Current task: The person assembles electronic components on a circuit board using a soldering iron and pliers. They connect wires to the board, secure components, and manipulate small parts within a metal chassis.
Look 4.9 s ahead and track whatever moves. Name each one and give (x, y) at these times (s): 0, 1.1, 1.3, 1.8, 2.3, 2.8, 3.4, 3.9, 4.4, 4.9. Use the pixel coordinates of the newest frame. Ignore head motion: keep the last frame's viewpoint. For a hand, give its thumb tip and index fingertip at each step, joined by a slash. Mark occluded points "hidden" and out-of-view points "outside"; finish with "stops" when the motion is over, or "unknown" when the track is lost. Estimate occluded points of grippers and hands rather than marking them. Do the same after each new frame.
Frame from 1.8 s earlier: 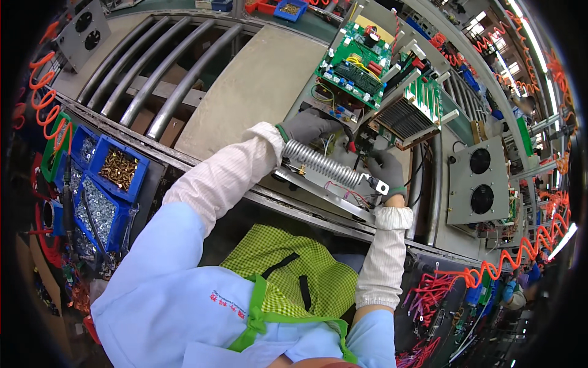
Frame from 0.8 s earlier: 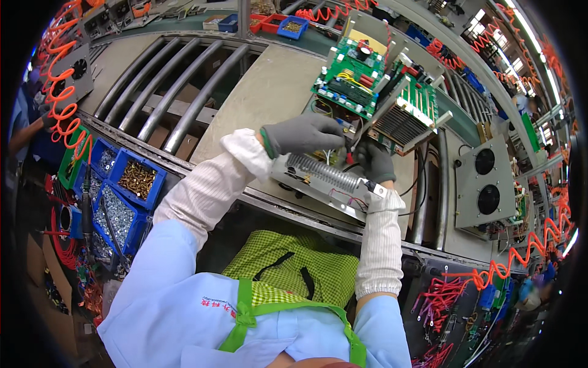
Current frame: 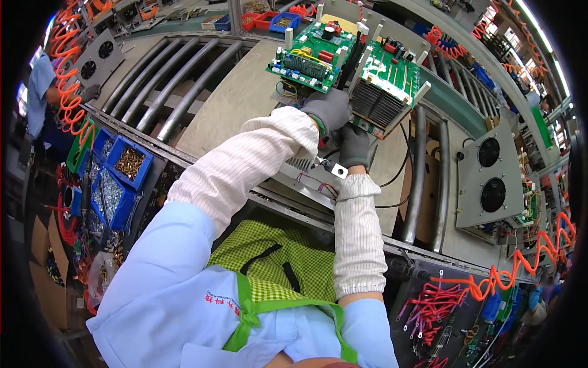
left hand: (349, 107)/(337, 108) (349, 107)/(340, 108) (349, 109)/(340, 109) (351, 108)/(341, 112) (349, 109)/(339, 111) (350, 111)/(342, 114) (334, 126)/(333, 120) (341, 127)/(341, 121) (348, 115)/(344, 116) (350, 118)/(346, 120)
right hand: (344, 122)/(340, 120) (348, 127)/(345, 123) (339, 134)/(341, 129) (339, 136)/(337, 131) (332, 137)/(335, 133) (335, 136)/(335, 131) (339, 139)/(340, 133) (346, 139)/(341, 131) (335, 139)/(335, 136) (338, 145)/(337, 136)

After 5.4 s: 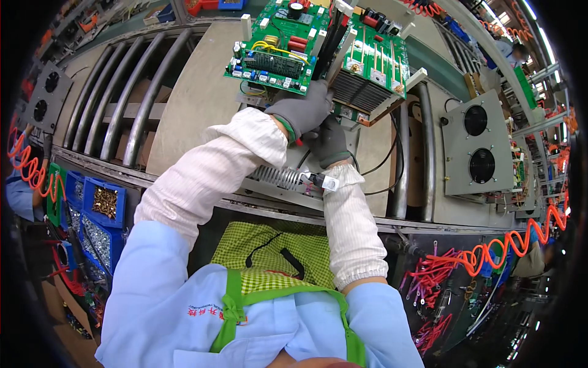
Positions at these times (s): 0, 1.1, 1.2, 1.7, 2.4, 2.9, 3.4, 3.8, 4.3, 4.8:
black cable with red sleeve: hidden hidden hidden hidden hidden hidden (316, 142) (323, 130) (325, 127) (327, 123)
left hand: (329, 97)/(324, 102) (323, 101)/(319, 93) (327, 100)/(323, 93) (322, 102)/(319, 92) (323, 98)/(317, 96) (297, 142)/(295, 138) (311, 149)/(300, 135) (325, 137)/(308, 124) (328, 130)/(313, 120) (333, 135)/(319, 124)
right hand: (323, 115)/(315, 113) (320, 118)/(320, 106) (327, 115)/(329, 102) (316, 117)/(330, 99) (338, 106)/(329, 105) (343, 99)/(330, 98) (332, 115)/(339, 92) (333, 111)/(331, 98) (338, 108)/(327, 101) (332, 111)/(326, 108)

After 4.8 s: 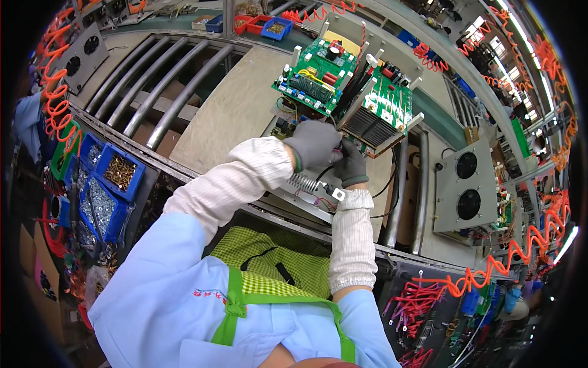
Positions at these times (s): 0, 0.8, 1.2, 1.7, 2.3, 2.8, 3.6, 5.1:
left hand: (341, 158)/(331, 148) (321, 190)/(327, 176) (346, 159)/(346, 149) (341, 140)/(346, 140) (347, 161)/(349, 147) (350, 161)/(350, 151) (345, 143)/(347, 144) (346, 152)/(348, 148)
right hand: (341, 142)/(337, 140) (346, 137)/(344, 142) (351, 142)/(347, 144) (339, 159)/(344, 152) (353, 139)/(354, 134) (357, 141)/(356, 136) (356, 140)/(358, 135) (347, 131)/(350, 126)

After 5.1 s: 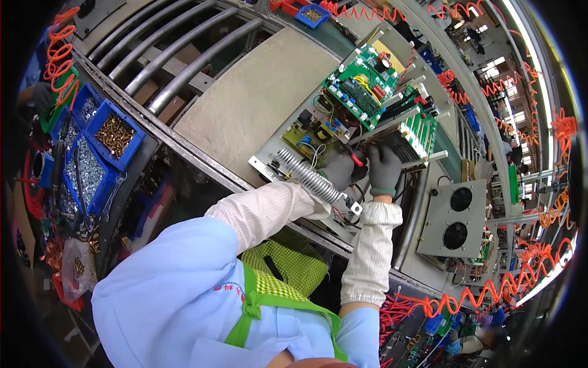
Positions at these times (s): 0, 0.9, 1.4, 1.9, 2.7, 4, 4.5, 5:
right hand: (372, 147)/(374, 142) (371, 153)/(373, 147) (371, 151)/(373, 147) (368, 150)/(374, 155) (368, 153)/(372, 150) (376, 157)/(374, 154) (371, 157)/(368, 151) (374, 161)/(374, 155)

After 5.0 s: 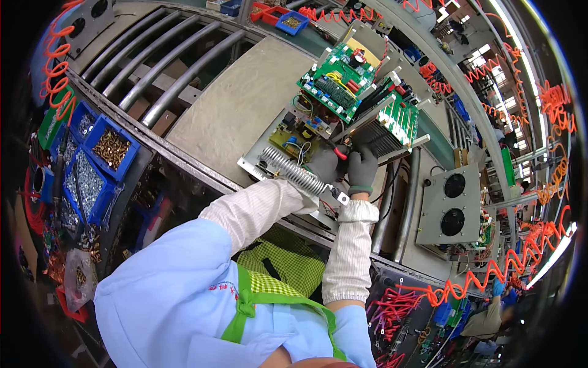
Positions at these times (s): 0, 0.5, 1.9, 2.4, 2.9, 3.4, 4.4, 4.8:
left hand: (343, 167)/(346, 158) (363, 237)/(363, 228) (72, 218)/(71, 212) (73, 190)/(73, 182) (74, 189)/(71, 186) (85, 151)/(87, 144) (63, 127)/(64, 125) (228, 182)/(235, 187)
right hand: (357, 151)/(357, 145) (387, 191)/(385, 183) (126, 150)/(126, 147) (119, 142)/(120, 139) (167, 214)/(167, 207) (376, 302)/(379, 298) outside outside

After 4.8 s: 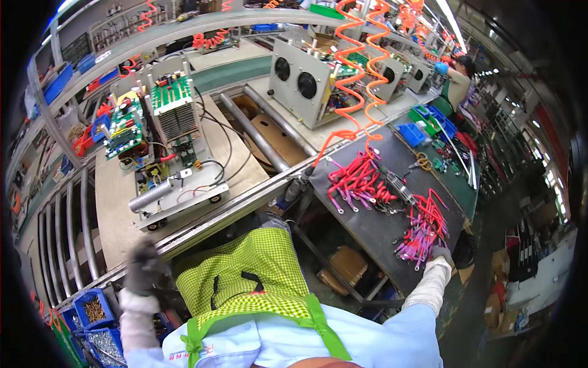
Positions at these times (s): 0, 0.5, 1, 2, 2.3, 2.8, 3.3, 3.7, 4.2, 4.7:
short red wire with pink ring terminals: hidden hidden (454, 214) (204, 144) (200, 154) (197, 158) (194, 154) stops
left hand: (143, 243)/(149, 241) (276, 242)/(283, 241) (263, 211)/(269, 208) (204, 151)/(203, 161) (203, 154)/(202, 167) (197, 159)/(200, 164) (194, 148)/(196, 160) (194, 151)/(194, 159) (191, 151)/(194, 163) (192, 156)/(194, 160)
right hand: (435, 248)/(440, 251) (433, 251)/(436, 250) (458, 209)/(455, 207) (206, 148)/(198, 150) (200, 151)/(194, 156) (196, 152)/(190, 154) (196, 153)/(191, 154) (192, 159)/(191, 154) (194, 153)/(193, 156) (195, 163)/(195, 156)

